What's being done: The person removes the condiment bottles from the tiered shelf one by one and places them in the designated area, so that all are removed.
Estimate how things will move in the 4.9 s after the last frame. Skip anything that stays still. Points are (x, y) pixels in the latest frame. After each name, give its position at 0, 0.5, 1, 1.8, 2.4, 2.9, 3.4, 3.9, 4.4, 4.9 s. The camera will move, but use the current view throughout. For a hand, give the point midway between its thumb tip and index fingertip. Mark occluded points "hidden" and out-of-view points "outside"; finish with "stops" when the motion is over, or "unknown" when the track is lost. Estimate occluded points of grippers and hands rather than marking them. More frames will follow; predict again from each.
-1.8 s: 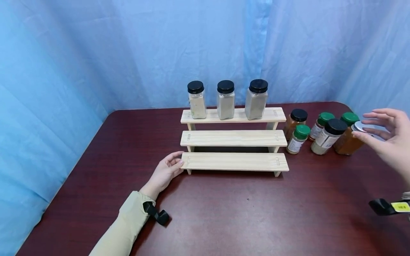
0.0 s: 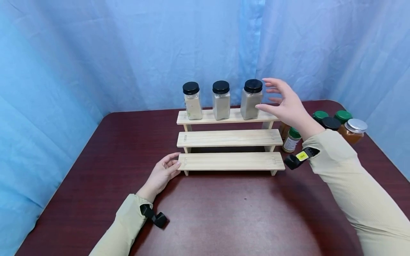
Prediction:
black-lidded square jar of gray powder: (251, 100) (251, 100) (251, 100) (251, 100) (254, 105) (267, 110) (274, 121) (286, 136) (298, 148) (301, 156)
right hand: (262, 94) (255, 96) (254, 97) (253, 96) (255, 102) (270, 107) (279, 120) (292, 134) (305, 145) (305, 152)

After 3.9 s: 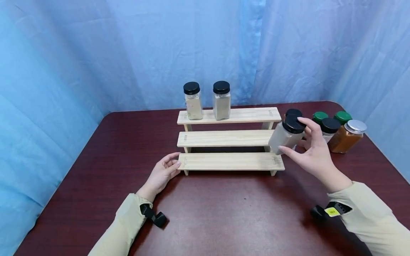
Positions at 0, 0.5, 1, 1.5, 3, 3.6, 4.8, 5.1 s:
black-lidded square jar of gray powder: (286, 137) (298, 148) (301, 156) stops
right hand: (292, 134) (305, 145) (305, 153) (305, 153) (307, 152) (306, 151) (316, 141) (315, 131)

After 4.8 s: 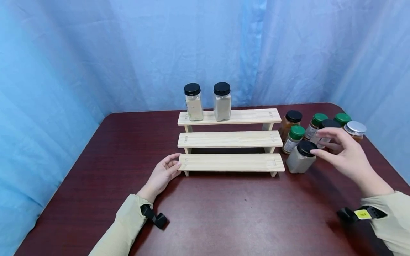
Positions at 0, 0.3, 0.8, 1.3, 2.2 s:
right hand: (316, 142) (315, 132) (288, 121) (262, 108) (232, 98)

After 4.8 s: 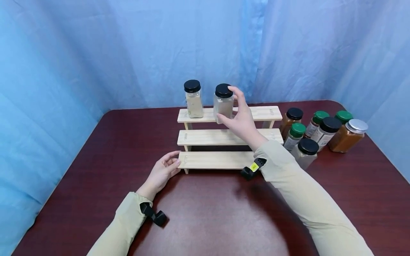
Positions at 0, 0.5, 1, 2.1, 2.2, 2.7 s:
black-lidded square jar of gray-beige powder: (224, 105) (226, 111) (228, 121) (255, 134) (259, 136) (281, 138)
right hand: (225, 101) (230, 108) (233, 119) (261, 133) (266, 134) (288, 138)

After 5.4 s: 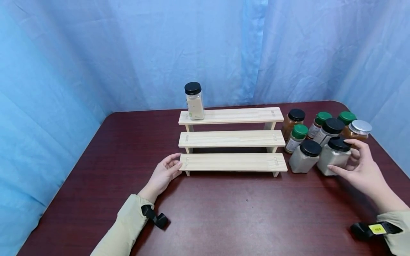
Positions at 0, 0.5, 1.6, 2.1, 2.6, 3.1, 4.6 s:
right hand: (339, 151) (342, 153) (340, 154) (355, 139) (331, 134) (284, 132) (213, 100)

